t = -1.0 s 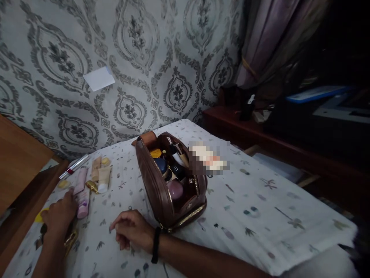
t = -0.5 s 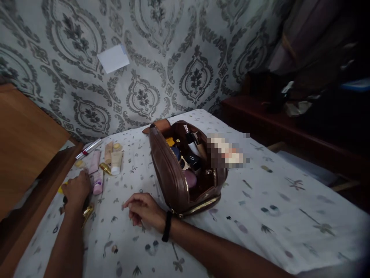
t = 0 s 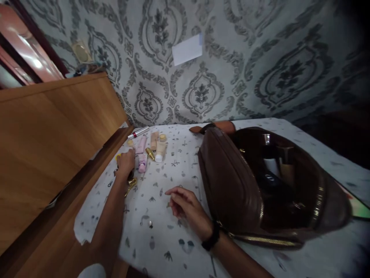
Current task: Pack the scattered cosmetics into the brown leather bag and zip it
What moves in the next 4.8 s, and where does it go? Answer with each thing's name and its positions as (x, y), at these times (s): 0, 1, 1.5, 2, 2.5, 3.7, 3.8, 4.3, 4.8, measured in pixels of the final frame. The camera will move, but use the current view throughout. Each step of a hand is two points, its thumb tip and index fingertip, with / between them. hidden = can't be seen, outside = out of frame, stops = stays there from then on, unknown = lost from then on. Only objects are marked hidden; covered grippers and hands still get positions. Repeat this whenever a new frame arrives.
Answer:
green jar with black lid: hidden (121, 166) (123, 165) (134, 159) (150, 150) (183, 169) (176, 174) (178, 178) (186, 167)
left hand: (134, 154)/(133, 153) (126, 163)/(123, 164) (130, 162)/(125, 165) unknown
right hand: (169, 193)/(167, 195) (166, 195)/(165, 197) (169, 197)/(168, 198) (171, 198)/(170, 198) (170, 197)/(170, 199) (188, 180)/(184, 170) (186, 181)/(185, 169) (179, 184)/(179, 175) (182, 183)/(182, 177)

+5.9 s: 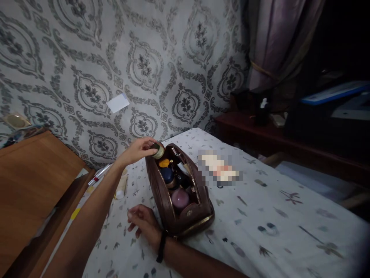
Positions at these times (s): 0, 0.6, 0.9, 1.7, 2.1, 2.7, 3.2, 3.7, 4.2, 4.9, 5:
green jar with black lid: (157, 150) (163, 158) (164, 158) (165, 158) (164, 157) (163, 158) (162, 161) (163, 171) (169, 180) (177, 186) (178, 186)
left hand: (157, 150)/(158, 144) (162, 161)/(164, 155) (162, 162)/(165, 154) (164, 163)/(165, 155) (164, 163)/(165, 154) (162, 163)/(164, 156) (161, 163)/(164, 156) (163, 174)/(166, 166) (170, 182)/(162, 174) (179, 191)/(172, 175) (181, 191)/(174, 175)
right hand: (127, 211)/(129, 213) (126, 212)/(129, 215) (126, 213)/(129, 215) (124, 214)/(129, 215) (125, 214)/(128, 215) (124, 214)/(128, 216) (124, 216)/(127, 216) (121, 216)/(126, 217) stops

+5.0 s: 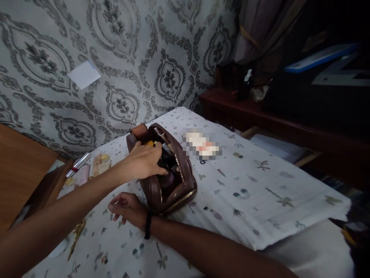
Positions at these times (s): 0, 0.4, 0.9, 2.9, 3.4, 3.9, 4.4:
small jar with bright yellow lid: (54, 210) (54, 210) (54, 210) (54, 210) (54, 210) (54, 210) (58, 201)
left hand: (166, 172)/(158, 157) (153, 159)/(142, 168) (151, 173)/(139, 179) unknown

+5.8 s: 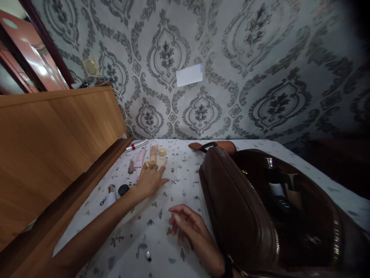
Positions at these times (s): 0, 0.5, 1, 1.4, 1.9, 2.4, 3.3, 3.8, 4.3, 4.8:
mauve lip gloss tube: (131, 167) (130, 167) (129, 167) (129, 166) (139, 171) (174, 202) (169, 208) (173, 202) (217, 183) (260, 165)
left hand: (167, 179)/(163, 172) (144, 160)/(141, 155) (132, 160)/(130, 159) (132, 168)/(128, 164) (145, 176)/(145, 165) (170, 204)/(175, 196) (171, 214)/(171, 203) (169, 200)/(162, 189) unknown
right hand: (175, 212)/(169, 213) (174, 213)/(169, 213) (173, 213)/(168, 213) (173, 214)/(168, 213) (173, 215)/(168, 212) (180, 208)/(176, 201) (178, 207)/(173, 215) (190, 206)/(178, 210) (195, 201)/(176, 209) (183, 200)/(176, 213)

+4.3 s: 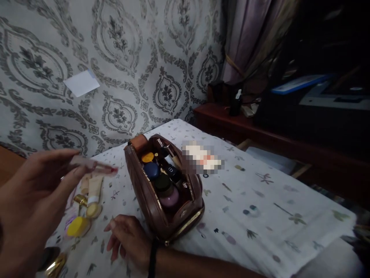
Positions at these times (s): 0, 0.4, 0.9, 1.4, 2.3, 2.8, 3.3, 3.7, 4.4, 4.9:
mauve lip gloss tube: (125, 183) (147, 151) (152, 152) hidden hidden (155, 156) stops
right hand: (108, 215)/(104, 232) (104, 219)/(107, 234) (102, 227)/(108, 237) (104, 229)/(106, 239) unknown

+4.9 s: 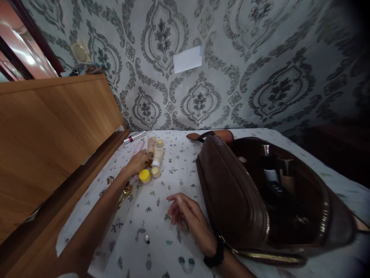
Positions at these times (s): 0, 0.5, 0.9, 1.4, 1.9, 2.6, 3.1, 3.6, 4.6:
gold lipstick tube: (149, 162) (166, 185) (171, 193) (170, 193) (170, 197) (170, 195) (170, 194) (170, 195) (171, 200)
left hand: (148, 164)/(150, 164) (165, 181)/(166, 177) (166, 185)/(169, 183) (164, 184)/(167, 183) (166, 183)/(157, 193) (164, 182)/(161, 187) (165, 190)/(170, 184) (165, 190)/(169, 182) (166, 191)/(167, 190)
right hand: (176, 194)/(166, 201) (176, 194)/(170, 186) (171, 196)/(168, 203) (168, 200)/(168, 199) (167, 202)/(168, 200) (167, 202)/(168, 200) (168, 201)/(168, 199) (168, 200)/(167, 200) (182, 195)/(175, 212)

